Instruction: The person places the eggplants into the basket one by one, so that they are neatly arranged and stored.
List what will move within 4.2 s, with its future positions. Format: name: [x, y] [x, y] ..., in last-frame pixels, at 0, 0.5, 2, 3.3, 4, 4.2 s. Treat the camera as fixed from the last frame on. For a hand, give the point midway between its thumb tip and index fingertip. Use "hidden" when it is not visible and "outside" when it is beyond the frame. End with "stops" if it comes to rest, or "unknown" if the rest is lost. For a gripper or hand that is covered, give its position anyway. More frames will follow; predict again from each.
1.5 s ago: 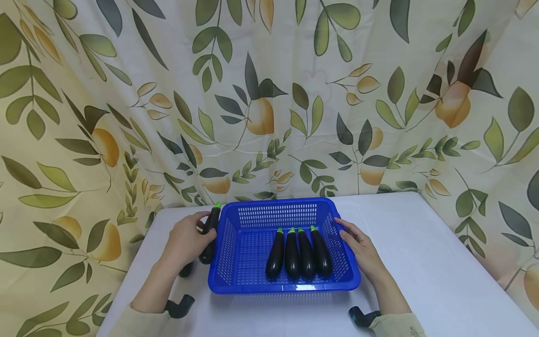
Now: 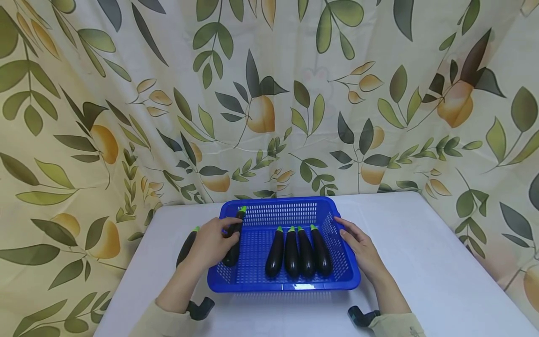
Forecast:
dark purple eggplant with green stem: [235, 237] [240, 239] [256, 249] [262, 253] stops
left hand: [250, 227] [256, 229] [272, 242] stops

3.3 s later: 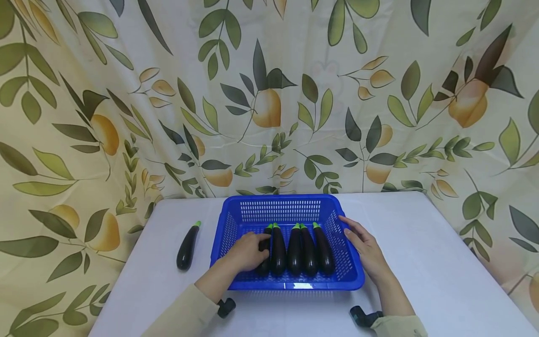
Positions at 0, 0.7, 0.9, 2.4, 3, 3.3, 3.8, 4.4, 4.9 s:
left hand: [279, 243] [278, 240] [277, 240] [258, 223] [241, 218] [232, 215] [221, 218] [208, 224] [205, 231]

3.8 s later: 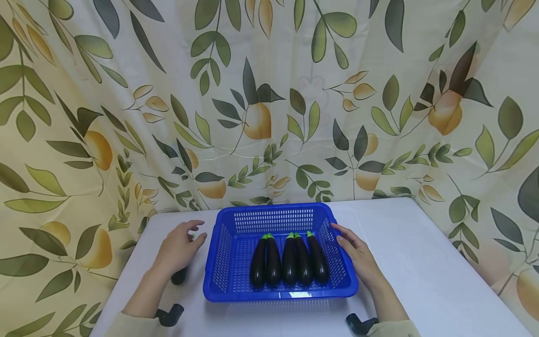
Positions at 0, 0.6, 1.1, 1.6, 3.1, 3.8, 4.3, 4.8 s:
dark purple eggplant with green stem: [182, 261] [182, 261] [182, 260] [182, 260] [177, 259] [178, 257] [183, 250] [187, 245]
left hand: [214, 228] [202, 235] [199, 242] [199, 247] [189, 251] [191, 248] [196, 242] [200, 237]

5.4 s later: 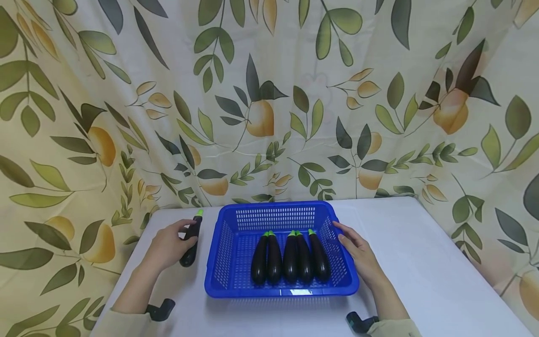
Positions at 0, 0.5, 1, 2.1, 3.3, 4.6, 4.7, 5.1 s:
dark purple eggplant with green stem: [192, 239] [197, 237] [205, 234] [223, 233] [230, 237] [238, 243] stops
left hand: [205, 230] [211, 227] [219, 224] [239, 224] [248, 230] [255, 237] stops

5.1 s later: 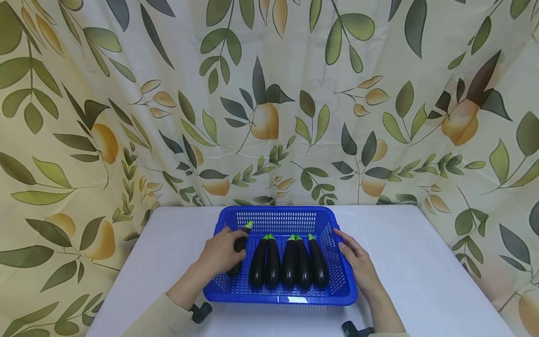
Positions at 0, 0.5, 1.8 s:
dark purple eggplant with green stem: [239, 249] [240, 253] [239, 263]
left hand: [256, 244] [257, 248] [256, 255]

